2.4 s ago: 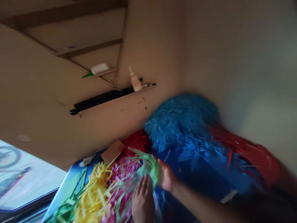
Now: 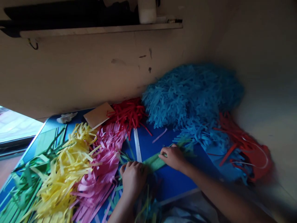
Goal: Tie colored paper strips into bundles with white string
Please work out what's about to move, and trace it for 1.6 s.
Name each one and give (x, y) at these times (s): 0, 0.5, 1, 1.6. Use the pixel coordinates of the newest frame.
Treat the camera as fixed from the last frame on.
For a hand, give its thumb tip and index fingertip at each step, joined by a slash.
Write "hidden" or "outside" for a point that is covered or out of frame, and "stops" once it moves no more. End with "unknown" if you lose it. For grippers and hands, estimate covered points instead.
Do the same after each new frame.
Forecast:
left hand: (145, 166)/(143, 172) (146, 168)/(149, 167) (145, 168)/(150, 166) (141, 170)/(144, 170)
right hand: (161, 154)/(162, 156) (161, 154)/(160, 150) (161, 158)/(157, 156) (160, 158)/(161, 159)

